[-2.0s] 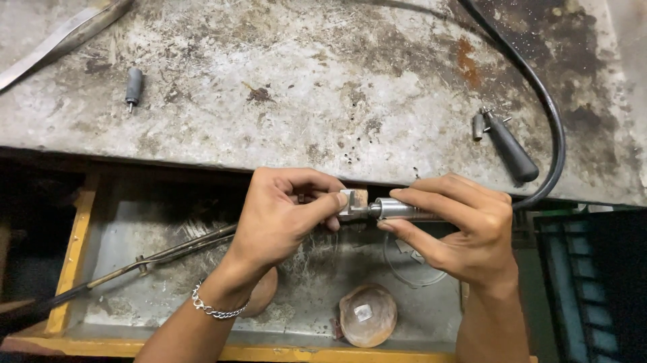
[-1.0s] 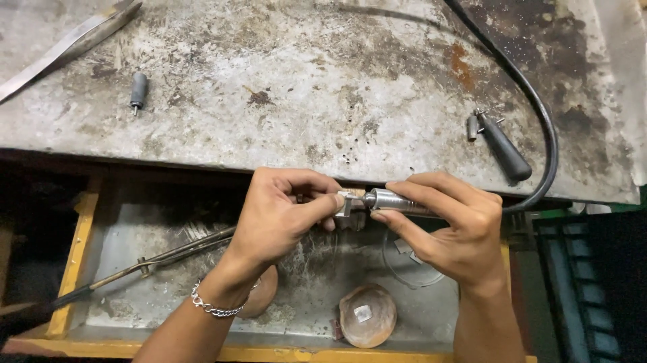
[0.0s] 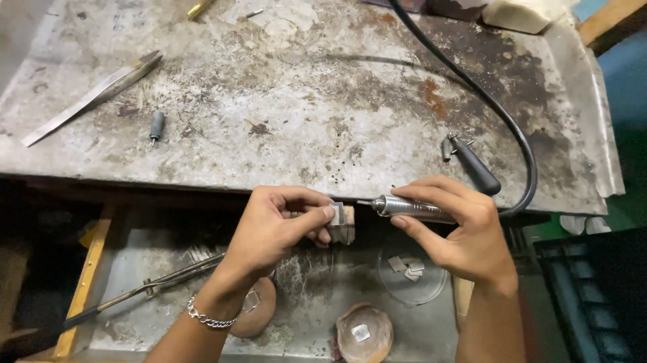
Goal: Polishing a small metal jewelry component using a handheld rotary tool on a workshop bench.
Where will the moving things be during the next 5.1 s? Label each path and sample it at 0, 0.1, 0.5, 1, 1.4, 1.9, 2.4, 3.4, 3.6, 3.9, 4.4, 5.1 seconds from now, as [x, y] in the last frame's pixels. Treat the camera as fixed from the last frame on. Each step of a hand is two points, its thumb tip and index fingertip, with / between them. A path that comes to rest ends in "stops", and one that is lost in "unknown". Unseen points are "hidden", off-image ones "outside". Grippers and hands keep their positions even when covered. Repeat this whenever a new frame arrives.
silver rotary tool handpiece: [408, 208] [410, 210] [398, 213] [390, 211] [388, 212] [387, 211] [388, 211] [387, 213] stops
right hand: [394, 217]/[395, 195] [394, 220]/[396, 198] [383, 225]/[387, 199] [376, 222]/[382, 201] [376, 221]/[381, 203] [376, 220]/[381, 201] [377, 220]/[382, 200] [377, 221]/[382, 203] [375, 226]/[378, 206] stops

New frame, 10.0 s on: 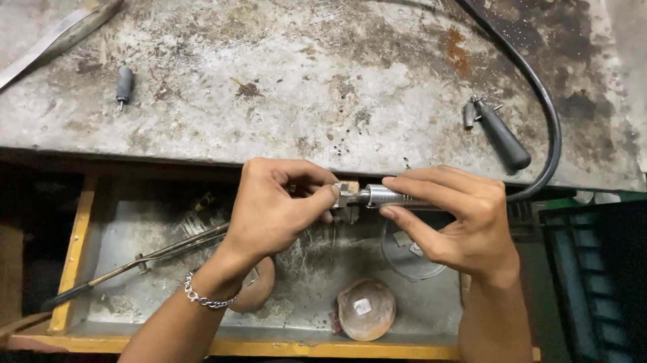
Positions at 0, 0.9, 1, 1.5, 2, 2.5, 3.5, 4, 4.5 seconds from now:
silver rotary tool handpiece: [396, 197] [399, 200] [399, 197] [399, 199] [422, 192] [425, 194] [424, 203] stops
small square metal jewelry piece: [341, 194] [341, 194] [341, 194] [341, 194] [340, 193] [343, 197] [327, 200] [328, 190] [329, 153]
left hand: [335, 189]/[346, 192] [341, 186]/[345, 191] [338, 187]/[345, 192] [340, 186]/[346, 191] [340, 188]/[342, 191] [341, 200]/[349, 180] [329, 205]/[334, 182] [324, 188]/[333, 185] [329, 154]/[334, 142]
right hand: [380, 207]/[388, 184] [383, 210]/[388, 185] [384, 207]/[389, 184] [383, 208]/[387, 185] [407, 202]/[418, 176] [408, 207]/[411, 182] [407, 214]/[404, 187] stops

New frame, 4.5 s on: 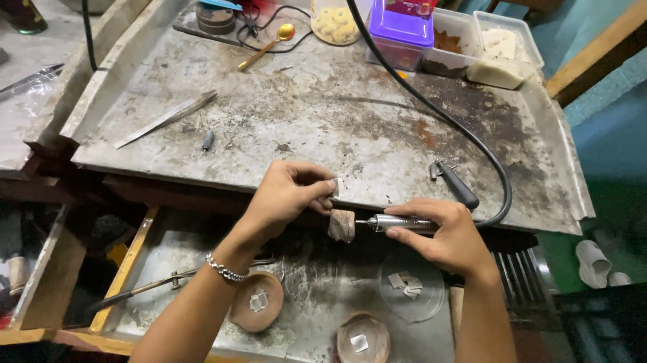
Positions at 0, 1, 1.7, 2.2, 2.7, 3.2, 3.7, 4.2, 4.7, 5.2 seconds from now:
silver rotary tool handpiece: [399, 224] [399, 224] [401, 226] [402, 227] [402, 225] [401, 222] [405, 212] [398, 211] stops
small square metal jewelry piece: [335, 187] [331, 177] [332, 178] [332, 179] [342, 200] [349, 213] [355, 206] stops
left hand: [334, 186]/[338, 181] [330, 177]/[334, 174] [334, 178]/[335, 176] [334, 179]/[336, 179] [337, 198]/[342, 192] [343, 209]/[350, 206] [346, 203]/[355, 200] stops
right hand: [386, 231]/[385, 212] [387, 232]/[384, 214] [387, 234]/[384, 216] [388, 236]/[385, 217] [390, 233]/[387, 215] [392, 230]/[391, 210] [393, 220]/[396, 202] [386, 217]/[388, 201] stops

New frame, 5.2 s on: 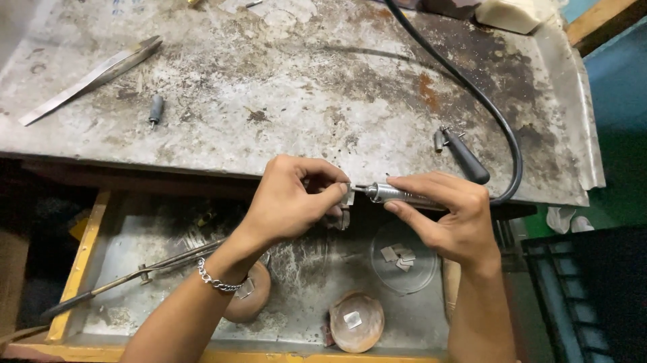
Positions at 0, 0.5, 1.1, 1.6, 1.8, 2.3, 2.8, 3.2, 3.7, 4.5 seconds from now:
right hand: [387, 200]/[388, 185] [387, 203]/[390, 187] [386, 199]/[389, 183] [383, 201]/[385, 187] [382, 203]/[386, 187] [384, 205]/[388, 191] [381, 209]/[384, 194] [399, 205]/[402, 188] [393, 205]/[395, 186] [387, 203]/[391, 188]

